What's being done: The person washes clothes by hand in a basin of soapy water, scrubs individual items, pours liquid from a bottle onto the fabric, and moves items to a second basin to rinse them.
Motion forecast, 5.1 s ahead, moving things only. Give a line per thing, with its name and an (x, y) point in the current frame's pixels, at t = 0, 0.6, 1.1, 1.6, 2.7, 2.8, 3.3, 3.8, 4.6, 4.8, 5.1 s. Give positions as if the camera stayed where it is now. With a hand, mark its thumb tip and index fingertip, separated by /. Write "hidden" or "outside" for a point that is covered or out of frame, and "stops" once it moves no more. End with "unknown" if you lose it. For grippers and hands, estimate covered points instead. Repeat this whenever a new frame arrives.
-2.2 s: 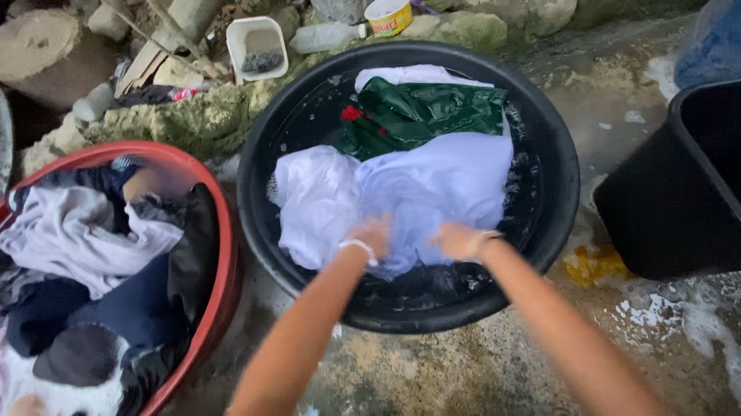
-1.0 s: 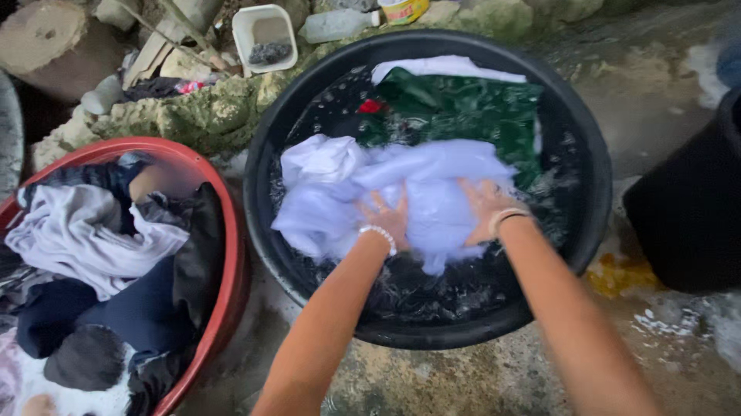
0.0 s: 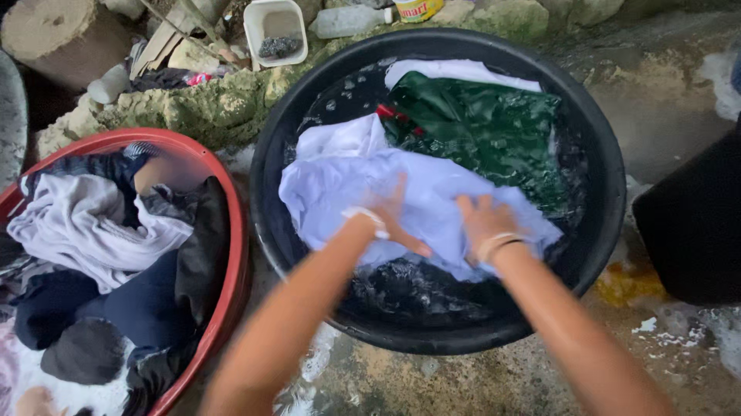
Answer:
pale lavender-blue garment: (417, 208) (415, 212) (542, 144) (475, 146) (479, 188) (496, 203) (453, 226) (444, 215) (459, 236) (462, 255) (462, 275)
left hand: (419, 250)/(396, 189) (406, 283)/(402, 228) (397, 161)/(390, 147) (452, 79)/(465, 68) (463, 141)/(460, 142) (476, 164)/(474, 172) (419, 189)/(441, 191) (377, 199)/(416, 198) (405, 197)/(428, 204) (447, 215)/(463, 218) (466, 246)/(478, 236)
right hand: (473, 260)/(459, 201) (490, 211)/(481, 202) (698, 88)/(714, 43) (463, 188)/(493, 154) (576, 186)/(475, 177) (577, 172)/(487, 159) (465, 211)/(461, 201) (479, 182)/(476, 181) (475, 211)/(477, 211) (456, 248)/(468, 232) (451, 294)/(458, 266)

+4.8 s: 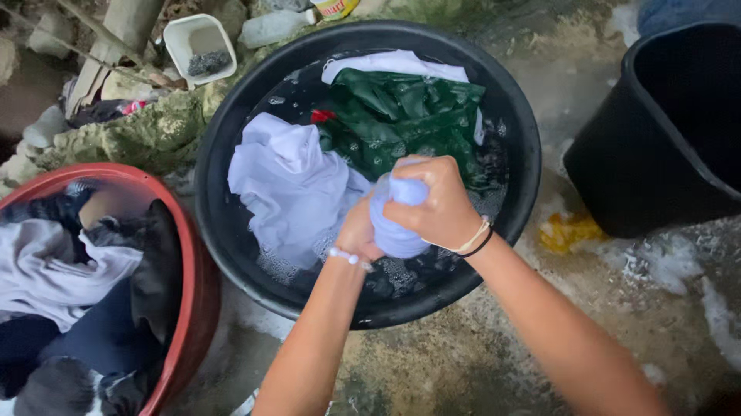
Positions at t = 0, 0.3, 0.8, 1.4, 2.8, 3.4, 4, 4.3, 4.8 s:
pale lavender-blue garment: (399, 216) (404, 234) (621, 109) (675, 115) stops
white shirt with pastel print: (289, 185) (289, 185) (289, 185) (280, 176) (400, 203) (392, 135) (375, 206) (379, 189) (356, 145)
left hand: (390, 185)/(406, 185) (414, 212)/(426, 202) (547, 41)/(579, 66) (361, 144)/(330, 147) (384, 202)/(375, 174) (296, 136)/(285, 127) (402, 159)/(399, 161) (359, 118)/(350, 133) (301, 67)/(294, 109)
right hand: (386, 208)/(395, 191) (382, 248)/(385, 222) (719, 90)/(695, 85) (558, 73)/(600, 48) (416, 201)/(415, 195) (535, 92)/(529, 90) (407, 169)/(391, 173) (408, 167)/(412, 175) (460, 108)/(455, 100)

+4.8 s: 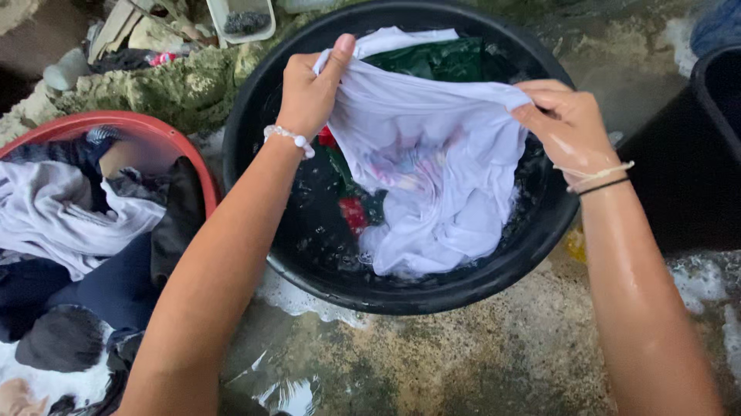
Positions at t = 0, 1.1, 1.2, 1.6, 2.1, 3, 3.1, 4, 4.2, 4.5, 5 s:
white shirt with pastel print: (426, 144) (443, 163) (448, 181) (434, 227) (466, 187) (454, 197) (454, 199) (561, 122) (504, 108) (440, 188) (429, 174)
left hand: (351, 47)/(334, 91) (368, 173)/(393, 126) (385, 192)/(406, 143) (400, 220)/(404, 196) (413, 168)/(418, 157) (462, 240)/(445, 176) (455, 233)/(440, 173) (445, 78)/(436, 58) (489, 45)/(487, 11) (430, 192)/(428, 168) (427, 144)/(433, 130)
right hand: (513, 112)/(508, 102) (507, 166)/(488, 154) (501, 179)/(500, 171) (459, 207)/(466, 193) (533, 179)/(519, 161) (472, 200)/(478, 186) (468, 196)/(474, 186) outside (512, 144)/(538, 138) (442, 233)/(450, 185) (438, 235)/(464, 173)

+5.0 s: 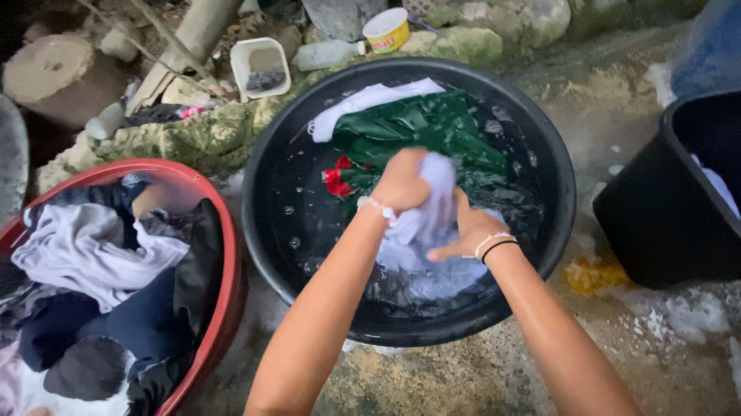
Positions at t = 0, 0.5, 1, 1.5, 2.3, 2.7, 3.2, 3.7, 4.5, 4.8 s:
white shirt with pastel print: (426, 208) (428, 170) (394, 182) (432, 212) (416, 285) (628, 158) outside stops
white sock: hidden hidden hidden hidden hidden hidden hidden (402, 252) (397, 189) (327, 182)
white sock: hidden hidden hidden hidden hidden hidden hidden (470, 244) (450, 220) (452, 200)
left hand: (425, 180)/(432, 166) (388, 164)/(406, 151) (376, 141)/(384, 137) (396, 169)/(413, 187) (468, 263)/(451, 266) (526, 105)/(556, 142) (438, 265)/(414, 245) (377, 239)/(377, 231) (409, 168)/(395, 168) (326, 150)/(315, 165)
right hand: (442, 265)/(466, 204) (452, 156)/(455, 136) (439, 230)/(433, 198) (462, 182)/(453, 187) (364, 304)/(367, 285) (635, 130)/(639, 134) (543, 195)/(563, 188) (498, 240)/(500, 232) (448, 200)/(450, 202) (494, 196)/(507, 177)

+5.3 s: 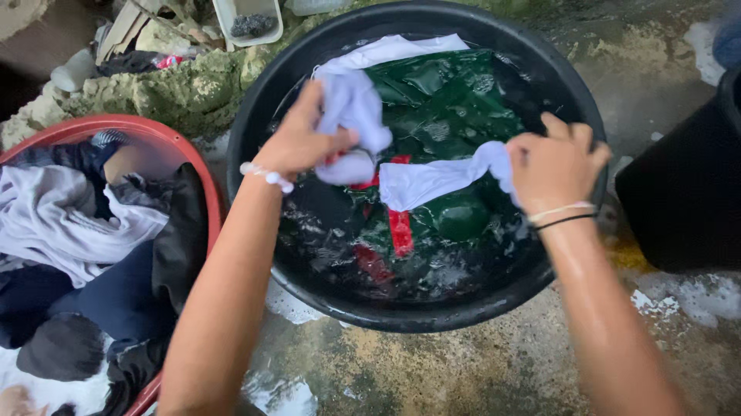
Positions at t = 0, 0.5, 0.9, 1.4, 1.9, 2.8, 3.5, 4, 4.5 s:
white sock: (350, 125) (348, 82) (403, 57) (344, 191) (427, 202) (391, 175) (410, 164) (446, 190) (517, 149)
white sock: (452, 176) (466, 186) (481, 182) (485, 179) (497, 176) (440, 162) (408, 109) (446, 177) (521, 139)
left hand: (350, 130)/(339, 106) (355, 53)/(354, 44) outside (398, 212)/(384, 176) (423, 223)/(419, 186) (407, 195)/(407, 181) (356, 133)/(412, 122) (475, 153)/(476, 150) (418, 143)/(424, 174)
right hand: (506, 153)/(508, 148) (404, 195)/(412, 188) (397, 155)/(409, 126) (419, 194)/(421, 175) (426, 198)/(425, 181) (435, 218)/(434, 185) (427, 128)/(430, 97) (471, 138)/(438, 138) (392, 207)/(400, 210)

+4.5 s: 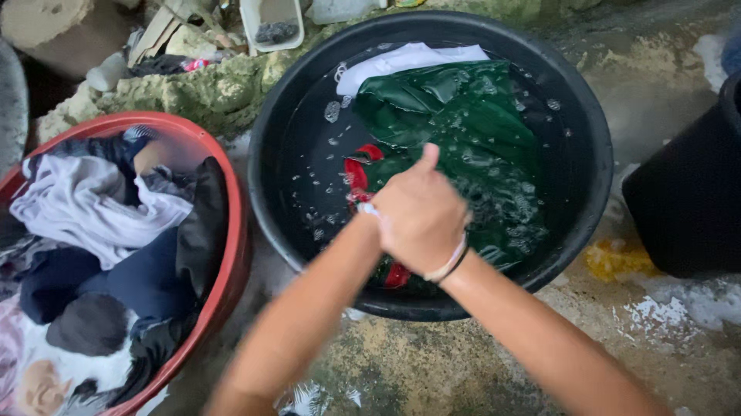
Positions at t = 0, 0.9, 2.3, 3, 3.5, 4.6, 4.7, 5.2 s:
white sock: (511, 148) (672, 57) hidden hidden hidden hidden hidden hidden
white sock: (515, 138) (688, 48) hidden hidden hidden hidden hidden hidden
green garment with red trim: (457, 139) (457, 139) (431, 173) (390, 195) (413, 201) (401, 172) (407, 186) (417, 194)
left hand: (416, 143)/(421, 173) (687, 36)/(676, 41) (323, 235)/(317, 223) (313, 190)/(288, 182) (314, 197)/(305, 161) (352, 130)/(321, 122) (368, 177)/(340, 147) (375, 182)/(373, 173)
right hand: (386, 204)/(394, 207) (619, 130)/(625, 140) (428, 210)/(435, 194) (404, 140)/(403, 130) (397, 181)/(396, 174) (421, 137)/(440, 105) (408, 169)/(426, 134) (422, 172)/(428, 143)

